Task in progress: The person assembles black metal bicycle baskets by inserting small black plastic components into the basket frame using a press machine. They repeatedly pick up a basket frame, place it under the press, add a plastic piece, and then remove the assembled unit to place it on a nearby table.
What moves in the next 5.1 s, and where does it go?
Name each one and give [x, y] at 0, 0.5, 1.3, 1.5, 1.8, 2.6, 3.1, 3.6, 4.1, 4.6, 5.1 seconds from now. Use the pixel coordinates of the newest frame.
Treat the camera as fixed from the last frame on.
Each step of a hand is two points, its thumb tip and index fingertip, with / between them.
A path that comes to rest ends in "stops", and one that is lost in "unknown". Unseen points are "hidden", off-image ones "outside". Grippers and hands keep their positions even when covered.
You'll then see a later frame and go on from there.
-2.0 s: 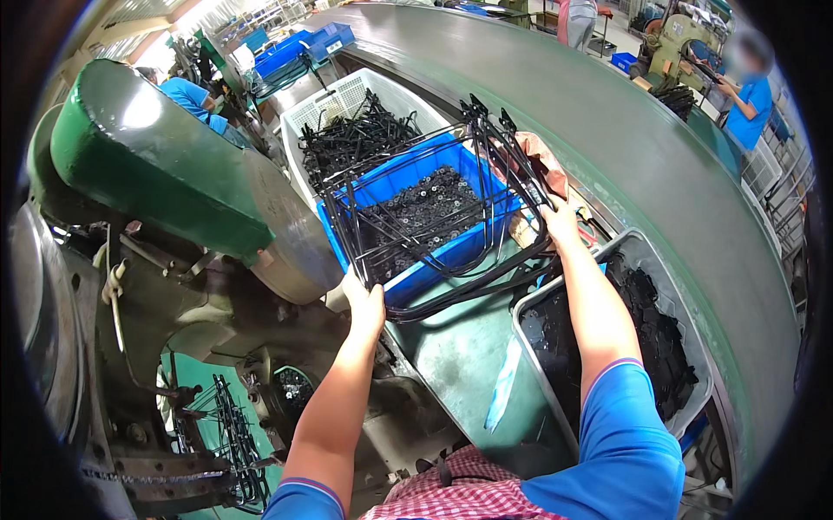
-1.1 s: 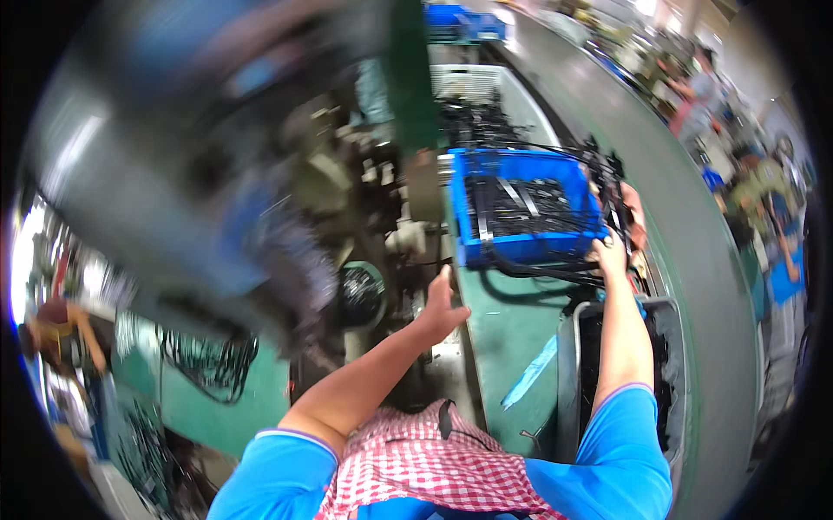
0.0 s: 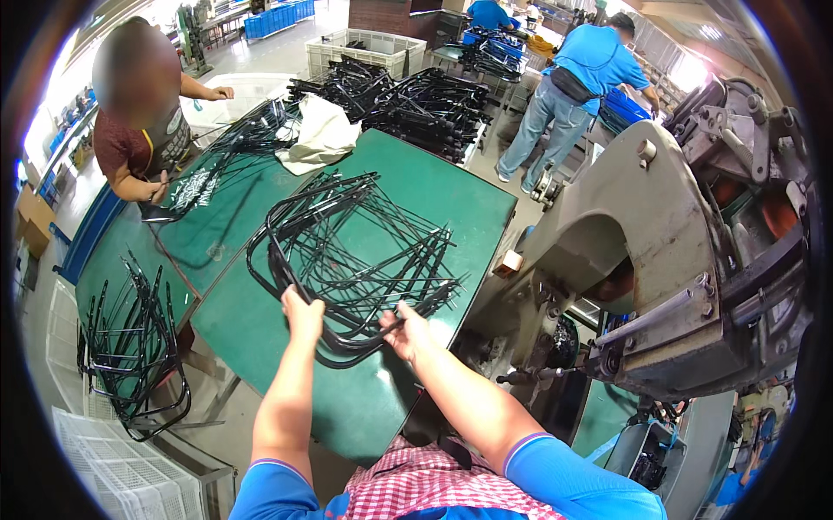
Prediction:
black U-shaped metal basket frame: [354, 270] [380, 284] [490, 473] [489, 449] [483, 442] [468, 434] [483, 426] [482, 436] [471, 423] stops
small flat black plate: hidden hidden hidden hidden hidden hidden hidden [640, 451] [571, 370] [551, 360] [547, 367]
left hand: [316, 303]/[293, 286] [227, 394]/[303, 328] [512, 505]/[511, 466] [520, 480]/[509, 440] [508, 466]/[509, 432] [482, 453]/[478, 419] [490, 451]/[482, 422] [497, 452]/[492, 424] [494, 451]/[493, 425] [504, 442]/[503, 416] [500, 445]/[501, 419]
right hand: [401, 303]/[394, 311] [474, 349]/[467, 368] [533, 328]/[536, 316] [541, 332]/[556, 314] [540, 349]/[547, 338] [581, 382]/[595, 364] [617, 460]/[623, 467] [636, 451]/[634, 453] [574, 384]/[580, 378] [553, 376]/[556, 372] [541, 429]/[544, 426]

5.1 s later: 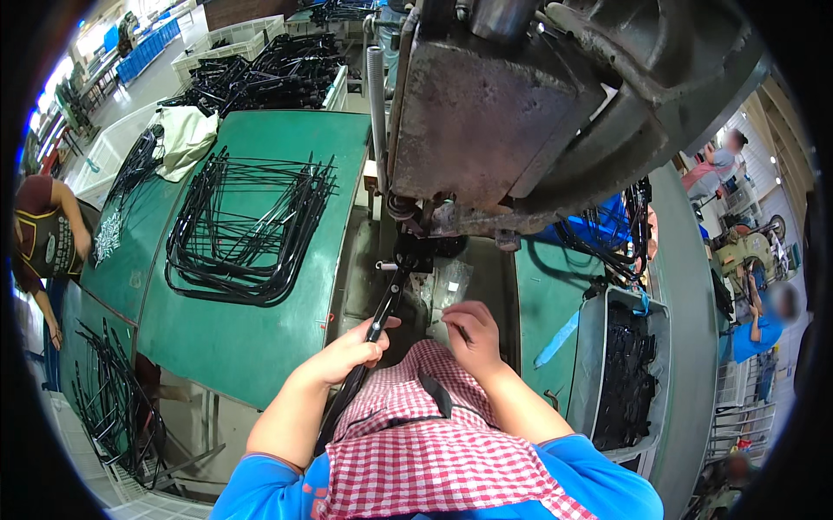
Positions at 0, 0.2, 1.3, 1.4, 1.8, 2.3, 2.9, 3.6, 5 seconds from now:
black U-shaped metal basket frame: [372, 338] [373, 340] [490, 410] [482, 409] [398, 369] [376, 336] [369, 338] [365, 342] [403, 362]
small flat black plate: [414, 252] [416, 256] [377, 342] [440, 359] hidden hidden hidden hidden [457, 311]
left hand: [385, 351]/[397, 325] [384, 353]/[398, 324] [401, 386]/[364, 354] [458, 419]/[420, 370] [410, 416]/[410, 371] [381, 381]/[386, 351] [361, 385]/[378, 345] [355, 370]/[361, 326] [396, 375]/[379, 323]
right hand: [449, 325]/[448, 320] [444, 354]/[438, 349] [561, 431]/[562, 422] [507, 397]/[502, 387] [383, 308]/[379, 311] [376, 272]/[372, 277] [444, 219]/[447, 209] [409, 250]/[418, 226] [602, 375]/[614, 374]

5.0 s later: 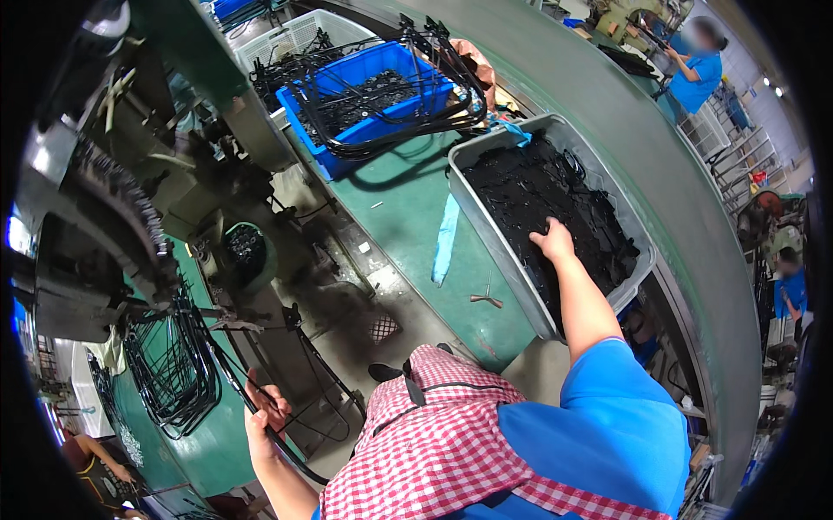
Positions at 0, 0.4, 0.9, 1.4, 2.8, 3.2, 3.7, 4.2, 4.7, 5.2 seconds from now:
black U-shaped metal basket frame: [280, 390] [254, 395] [245, 396] [248, 400] [248, 392] [315, 304] [497, 199] [527, 209] [408, 67] [381, 104]
small flat black plate: [292, 316] [275, 328] hidden hidden hidden hidden [366, 140] [333, 182] [279, 2] hidden
small flat black plate: hidden hidden [450, 196] [216, 295] [224, 317] [352, 109] [455, 3] outside outside hidden
left hand: [261, 412]/[253, 369] [240, 423]/[245, 379] [247, 424]/[248, 373] [255, 418]/[261, 385] [258, 440]/[264, 384] [324, 354]/[312, 261] [453, 239]/[476, 201] [413, 248]/[432, 246] [322, 76]/[297, 56] [315, 126]/[313, 128]
right hand: [535, 232]/[549, 220] [539, 242]/[553, 222] [453, 211]/[455, 204] [213, 297]/[210, 279] [276, 312]/[276, 289] [336, 407]/[314, 367] [591, 379]/[550, 356] [736, 420]/[665, 380] [543, 69]/[536, 75] [452, 78]/[464, 83]

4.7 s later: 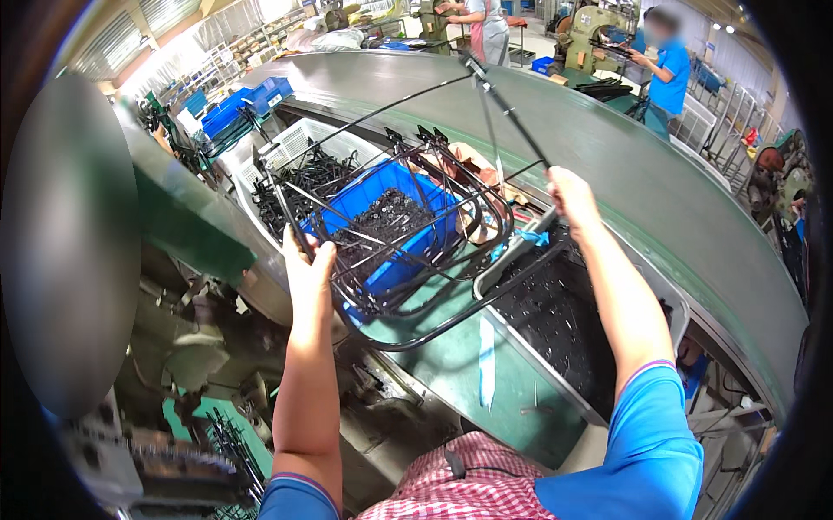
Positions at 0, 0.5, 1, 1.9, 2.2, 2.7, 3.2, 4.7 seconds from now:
stack of black U-shaped frames with end plates: [404, 234] [404, 234] [393, 244] [616, 477] [680, 465] [745, 329] [736, 257] hidden
black U-shaped metal basket frame: [416, 214] [394, 236] [390, 244] [611, 474] [676, 463] [742, 329] [735, 257] hidden
left hand: [331, 246]/[297, 221] [334, 275]/[332, 273] [319, 285]/[323, 278] outside/[499, 501] outside/[586, 483] [711, 328]/[714, 294] [711, 239]/[711, 228] outside
right hand: [552, 171]/[544, 175] [458, 189]/[470, 188] [460, 191]/[463, 200] [691, 490]/[691, 450] [709, 497]/[724, 463] [753, 383]/[762, 371] [758, 281]/[761, 279] outside

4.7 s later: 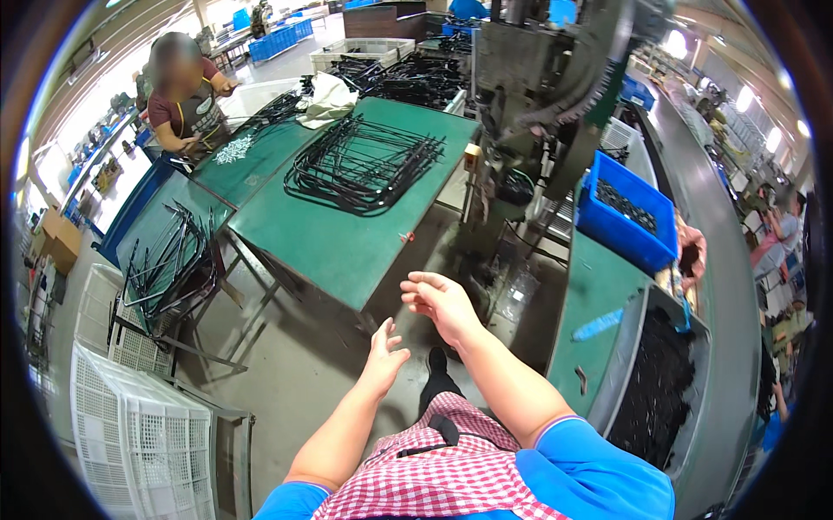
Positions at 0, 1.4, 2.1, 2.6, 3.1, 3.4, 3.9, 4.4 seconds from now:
black U-shaped metal basket frame: hidden [361, 176] [359, 159] [363, 177] [436, 223] [441, 215] [439, 228] [442, 231]
left hand: [407, 353]/[388, 320] [320, 177]/[296, 177] [246, 130]/[279, 116] [328, 189]/[368, 170] [436, 242]/[450, 236] [445, 229]/[455, 227] [439, 239]/[449, 239] [428, 229]/[435, 237]
right hand: [418, 285]/[410, 276] [396, 197]/[420, 176] [426, 219]/[445, 189] [508, 251]/[513, 238] [508, 188]/[510, 178] [519, 191]/[520, 180] [490, 174]/[496, 171] [551, 216]/[572, 197]

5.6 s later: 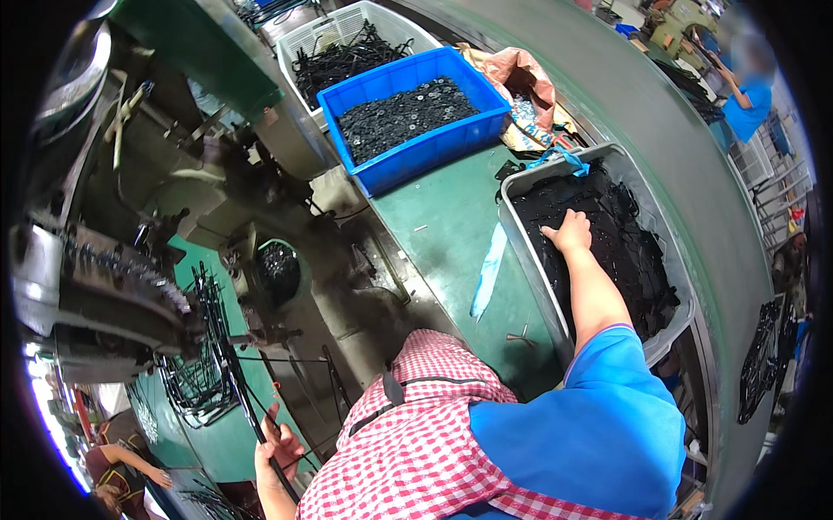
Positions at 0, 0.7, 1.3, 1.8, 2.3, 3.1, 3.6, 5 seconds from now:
black U-shaped metal basket frame: [280, 422] [272, 416] [267, 415] [270, 416] [272, 415] [268, 416] [283, 430] [362, 436]
small flat black plate: hidden [391, 266] [249, 316] [250, 321] [254, 315] [237, 335] [255, 353] [462, 476]
left hand: [273, 444]/[275, 407] [271, 440]/[284, 399] [266, 437]/[284, 396] [270, 432]/[284, 396] [275, 429]/[286, 395] [268, 434]/[288, 408] [299, 461]/[298, 430] [404, 465]/[394, 405]
right hand: [548, 230]/[570, 215] [393, 272]/[389, 265] [255, 306]/[240, 306] [264, 303]/[246, 306] [264, 291]/[252, 298] [316, 308]/[309, 310] [361, 350]/[354, 349] [338, 457]/[324, 433]

